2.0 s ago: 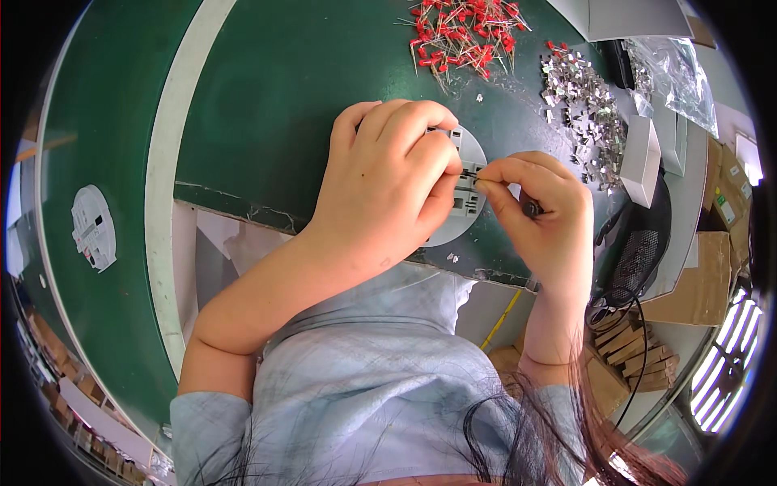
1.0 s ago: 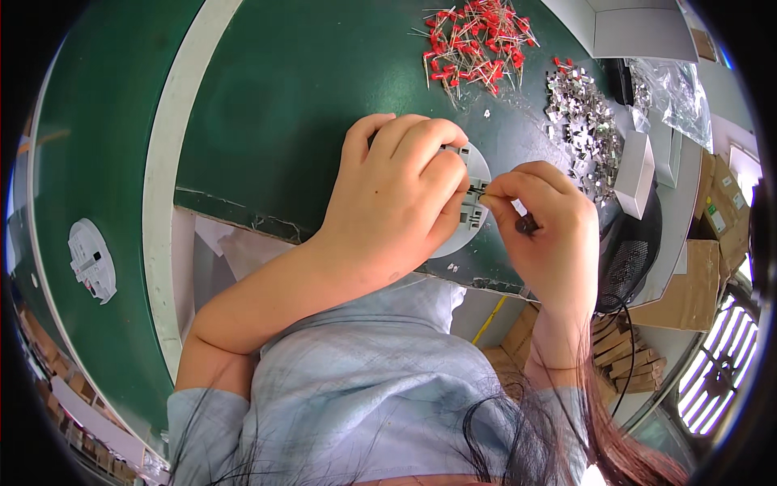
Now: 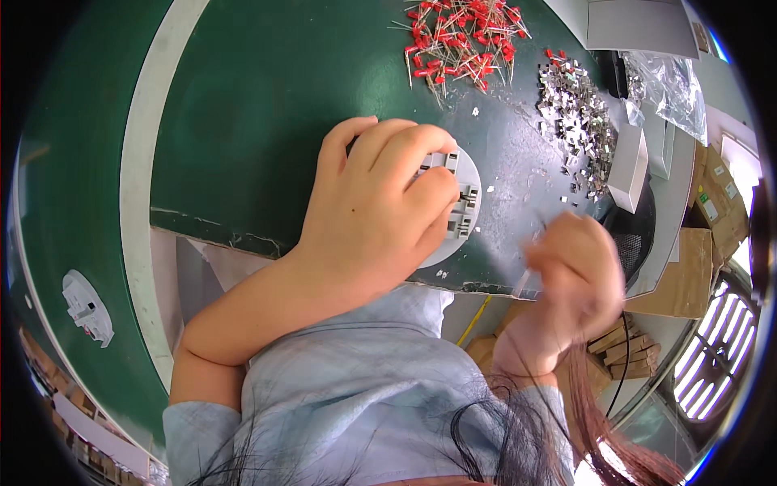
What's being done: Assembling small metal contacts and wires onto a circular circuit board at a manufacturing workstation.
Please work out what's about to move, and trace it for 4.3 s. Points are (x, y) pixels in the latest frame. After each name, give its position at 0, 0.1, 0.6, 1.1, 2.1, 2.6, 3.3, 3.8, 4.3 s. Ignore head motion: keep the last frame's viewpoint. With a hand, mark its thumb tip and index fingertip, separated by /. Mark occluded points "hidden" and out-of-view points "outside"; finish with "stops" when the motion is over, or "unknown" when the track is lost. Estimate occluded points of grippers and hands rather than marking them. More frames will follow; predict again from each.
round gray plastic socket plate: (422, 205) (427, 200) (430, 193) (431, 183) (80, 249) stops
round gray plastic socket plate: hidden hidden hidden outside (69, 263) (441, 153) stops
small dark-handled screwdriver: (550, 239) (559, 264) (502, 202) (508, 178) (556, 241) (584, 245) (560, 206) (552, 228) (504, 209)
left hand: (428, 196)/(436, 196) (428, 192)/(437, 190) (427, 203)/(444, 179) (413, 257)/(449, 179) (122, 251)/(53, 224) (500, 212)/(532, 94) (578, 95)/(581, 49) (438, 42)/(442, 30) (430, 69)/(426, 58)
right hand: (547, 263)/(533, 262) (642, 334)/(576, 309) (663, 295)/(548, 276) (680, 221)/(569, 250) (603, 295)/(598, 271) (613, 248)/(611, 233) (554, 187)/(556, 180) (543, 199)/(551, 186) (488, 178)/(491, 159)

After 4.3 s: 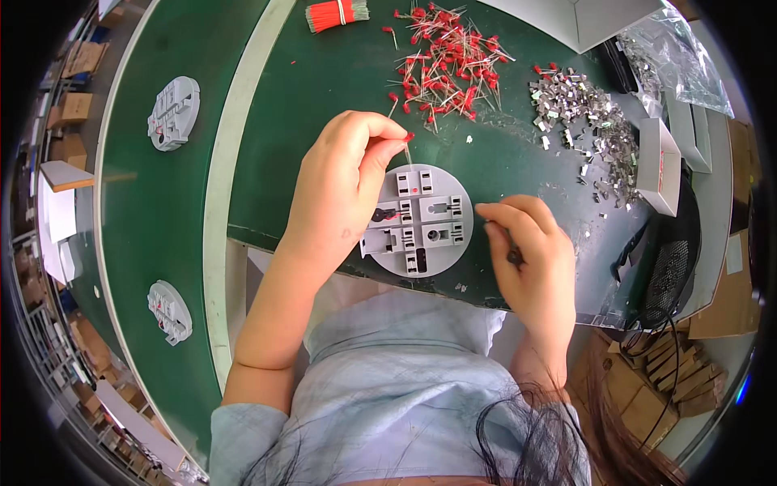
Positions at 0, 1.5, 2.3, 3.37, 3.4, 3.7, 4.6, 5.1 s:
round gray plastic socket plate: (418, 221) (418, 221) (413, 213) (408, 196) stops
small dark-handled screwdriver: (516, 256) (512, 267) (517, 257) (509, 249) (510, 250) (525, 268) (516, 264) (491, 250)
red LED with wire leads: (408, 141) (423, 129) hidden (352, 161) (352, 161) (352, 161) (379, 176) (398, 186)
red LED with wire leads: hidden hidden (438, 205) (366, 44) (374, 28) hidden hidden hidden
small metal contact clip: hidden hidden hidden (469, 214) (470, 214) hidden hidden (453, 213)
left hand: (400, 147)/(392, 140) (418, 121)/(404, 116) (420, 212)/(418, 200) (350, 55)/(338, 41) (353, 52)/(337, 30) (347, 24)/(332, 3) (356, 147)/(343, 145) (379, 188)/(378, 177)
right hand: (497, 229)/(491, 210) (481, 233)/(474, 219) (483, 229)/(480, 213) (474, 227)/(476, 212) (476, 226)/(478, 212) (488, 237)/(488, 226) (484, 239)/(484, 226) (461, 222)/(461, 205)

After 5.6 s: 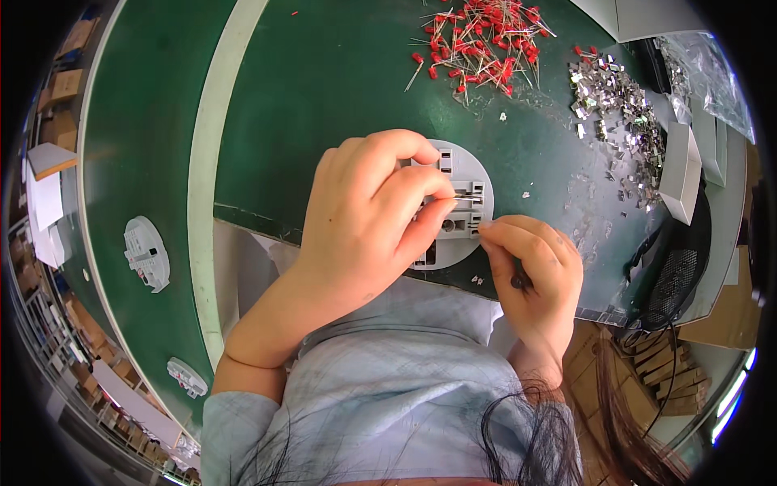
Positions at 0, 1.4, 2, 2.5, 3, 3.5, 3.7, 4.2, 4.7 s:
round gray plastic socket plate: (436, 204) (430, 204) (431, 201) (437, 190) (440, 176) (452, 172) stops
small dark-handled screwdriver: (521, 281) (541, 234) hidden hidden hidden (599, 212) (606, 235) (538, 238) (534, 239)
red LED with wire leads: (454, 197) (453, 196) (456, 193) (465, 180) (462, 170) (460, 166) (464, 169) stops
small metal contact clip: (478, 231) (489, 194) (482, 189) hidden hidden hidden hidden hidden hidden
small metal contact clip: hidden hidden hidden hidden hidden (571, 177) (571, 185) (499, 183) (488, 190)
left hand: (428, 200)/(436, 193) (425, 198)/(430, 195) (429, 195)/(435, 189) (435, 181)/(442, 170) (435, 186)/(452, 160) (440, 175)/(453, 157) (441, 171)/(450, 161) stops
right hand: (493, 237)/(499, 221) (515, 208)/(498, 187) (499, 212)/(485, 185) (518, 221)/(492, 179) (590, 180)/(592, 155) (582, 187)/(584, 174) (566, 196)/(574, 179) (499, 195)/(510, 183) (487, 203)/(502, 190)

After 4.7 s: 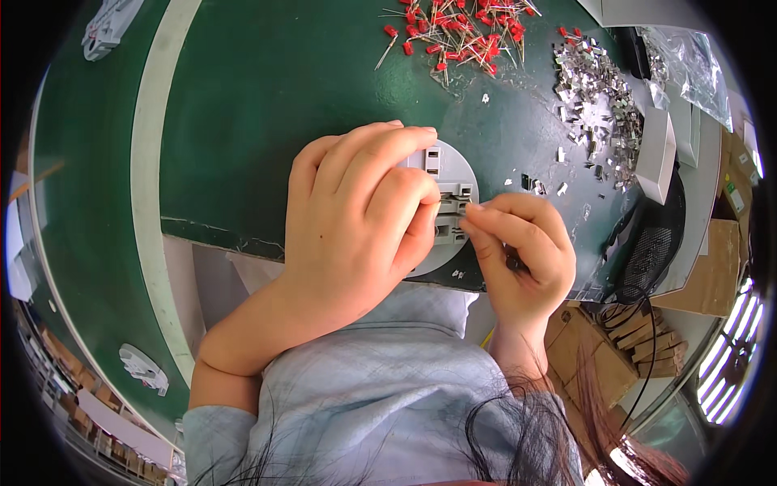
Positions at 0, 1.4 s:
small dark-handled screwdriver: (516, 261) (519, 217)
small metal contact clip: (463, 213) (463, 194)
right hand: (462, 224)/(480, 215) (486, 201)/(480, 191)

